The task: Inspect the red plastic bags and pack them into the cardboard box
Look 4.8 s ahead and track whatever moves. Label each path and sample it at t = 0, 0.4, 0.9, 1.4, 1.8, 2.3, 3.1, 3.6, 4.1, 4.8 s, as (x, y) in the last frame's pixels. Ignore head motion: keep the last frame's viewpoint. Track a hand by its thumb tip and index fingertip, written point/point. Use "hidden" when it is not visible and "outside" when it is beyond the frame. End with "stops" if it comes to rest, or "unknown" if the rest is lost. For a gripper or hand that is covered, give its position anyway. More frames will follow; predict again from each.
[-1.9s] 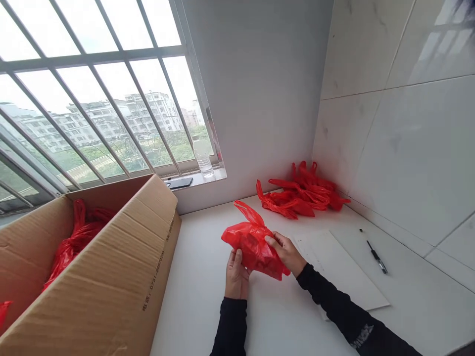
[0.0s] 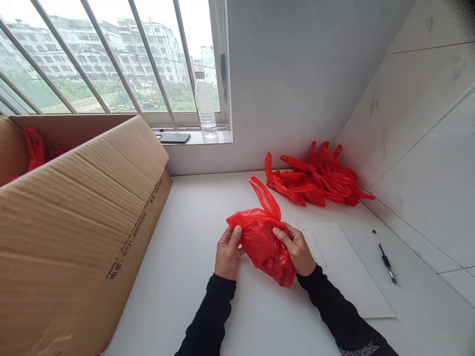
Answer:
knotted red plastic bag: (261, 244) (256, 238) (251, 244) (256, 246) (252, 245) (258, 240) (264, 251) (262, 261) (265, 257) (262, 260)
left hand: (241, 228)/(243, 224) (248, 231)/(258, 226) (248, 236)/(257, 231) (253, 238)/(252, 228) (260, 241)/(249, 223) (252, 233)/(250, 223) (263, 241)/(261, 232) (256, 234)/(259, 240) (263, 241)/(263, 235) (257, 235)/(262, 235)
right hand: (276, 228)/(271, 232) (257, 258)/(256, 240) (266, 235)/(266, 233) (272, 227)/(268, 234) (269, 235)/(272, 224) (282, 222)/(280, 229) (272, 229)/(267, 233) (268, 232)/(267, 243) (272, 228)/(269, 237) (268, 233)/(263, 232)

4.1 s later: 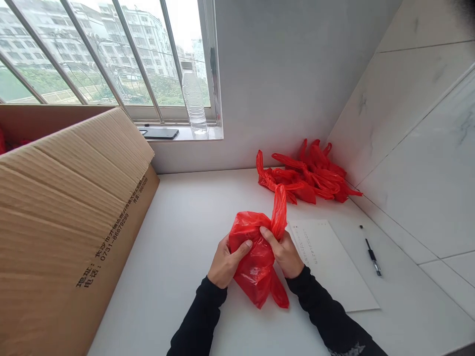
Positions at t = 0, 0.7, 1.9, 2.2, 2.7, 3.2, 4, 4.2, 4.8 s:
knotted red plastic bag: (255, 257) (252, 261) (251, 262) (251, 262) (251, 262) (249, 262) (253, 250) (238, 233) (235, 222)
left hand: (253, 242)/(253, 235) (247, 235)/(252, 235) (242, 231)/(246, 230) (248, 237)/(248, 232) (242, 233)/(247, 230) (239, 230)/(243, 228) (255, 243)/(247, 221) (238, 231)/(234, 225) (243, 233)/(238, 223)
right hand: (262, 228)/(259, 236) (258, 233)/(253, 232) (258, 233)/(256, 238) (258, 234)/(253, 232) (256, 235)/(256, 245) (255, 240)/(252, 242) (263, 228)/(259, 226) (248, 245)/(250, 227) (254, 236)/(255, 225)

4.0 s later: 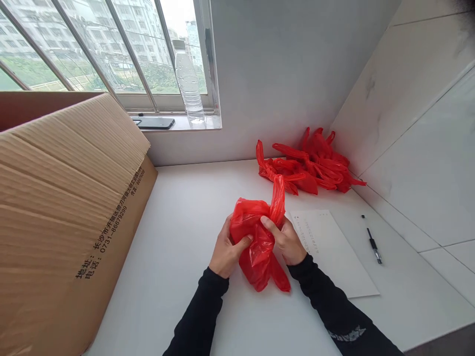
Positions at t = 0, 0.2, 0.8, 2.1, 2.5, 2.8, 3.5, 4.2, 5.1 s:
knotted red plastic bag: (253, 240) (238, 224) (235, 213) (236, 216) (236, 216) (233, 216) (234, 217) (234, 219) (230, 222)
left hand: (255, 233)/(247, 212) (238, 222)/(234, 216) (243, 224)/(238, 214) (245, 226)/(235, 208) (249, 231)/(237, 210) (244, 227)/(234, 207) (241, 225)/(229, 211) stops
right hand: (264, 219)/(259, 217) (248, 235)/(250, 218) (254, 227)/(255, 216) (254, 229)/(255, 209) (254, 229)/(255, 214) (257, 227)/(256, 212) (251, 232)/(253, 214) (249, 236)/(250, 216) (246, 242)/(245, 220)

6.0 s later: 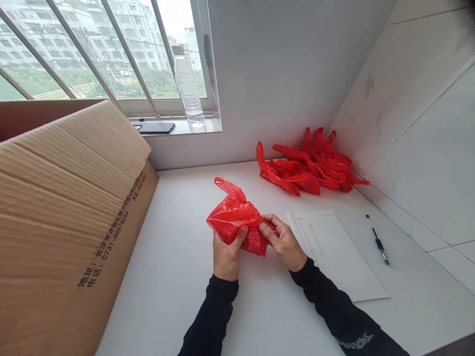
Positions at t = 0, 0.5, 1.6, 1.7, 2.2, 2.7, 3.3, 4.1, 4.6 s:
knotted red plastic bag: (237, 222) (236, 221) (244, 227) (245, 230) (254, 233) (259, 244) (253, 253) (273, 244) (263, 240)
left hand: (245, 225)/(237, 214) (228, 220)/(235, 209) (238, 223)/(237, 212) (239, 223)/(234, 213) (237, 224)/(246, 219) unknown
right hand: (261, 225)/(256, 222) (256, 233)/(253, 221) (260, 228)/(261, 219) (259, 232)/(263, 220) (264, 228)/(264, 219) (262, 227)/(254, 225) (258, 231)/(250, 231) (273, 216)/(273, 222) (261, 232)/(260, 223)

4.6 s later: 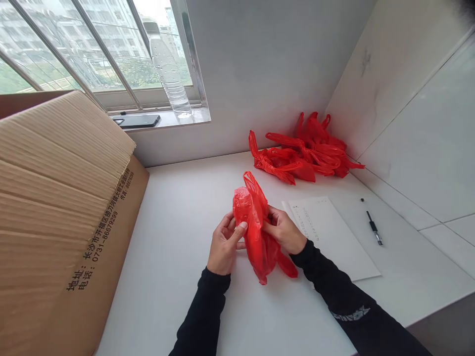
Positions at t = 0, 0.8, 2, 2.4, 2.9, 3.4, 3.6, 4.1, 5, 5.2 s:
knotted red plastic bag: (257, 231) (252, 239) (259, 225) (252, 231) (263, 229) (260, 228) (258, 222) (242, 217) (240, 223) (240, 227)
left hand: (248, 223)/(243, 206) (237, 220)/(234, 213) (236, 216)/(244, 217) (235, 219)/(231, 220) (251, 224)/(252, 223) (242, 219)/(244, 213) (256, 227)/(258, 216) (236, 217)/(243, 209) (232, 215)/(237, 206) (230, 218)/(239, 209)
right hand: (254, 224)/(253, 215) (254, 227)/(252, 216) (257, 222)/(255, 219) (259, 211)/(256, 219) (269, 205)/(264, 205) (262, 214)/(266, 200) (266, 208)/(268, 193) (252, 222)/(251, 218) (261, 214)/(257, 221) (260, 209)/(257, 206)

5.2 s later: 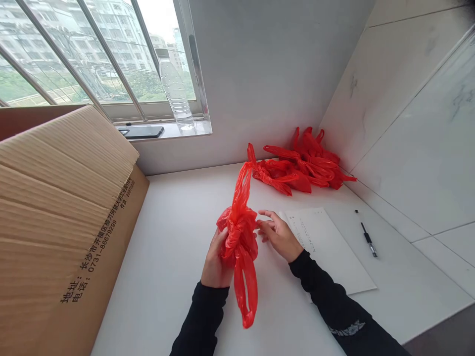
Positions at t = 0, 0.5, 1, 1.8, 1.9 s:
knotted red plastic bag: (239, 237) (252, 253) (251, 249) (248, 254) (248, 256)
left hand: (230, 228)/(238, 219) (244, 235)/(252, 237) (246, 238)/(246, 238) (245, 233)/(241, 231) (246, 234)/(239, 230)
right hand: (259, 220)/(256, 216) (272, 210)/(266, 207) (262, 220)/(256, 210) (258, 224)/(257, 224) (256, 226)/(254, 221)

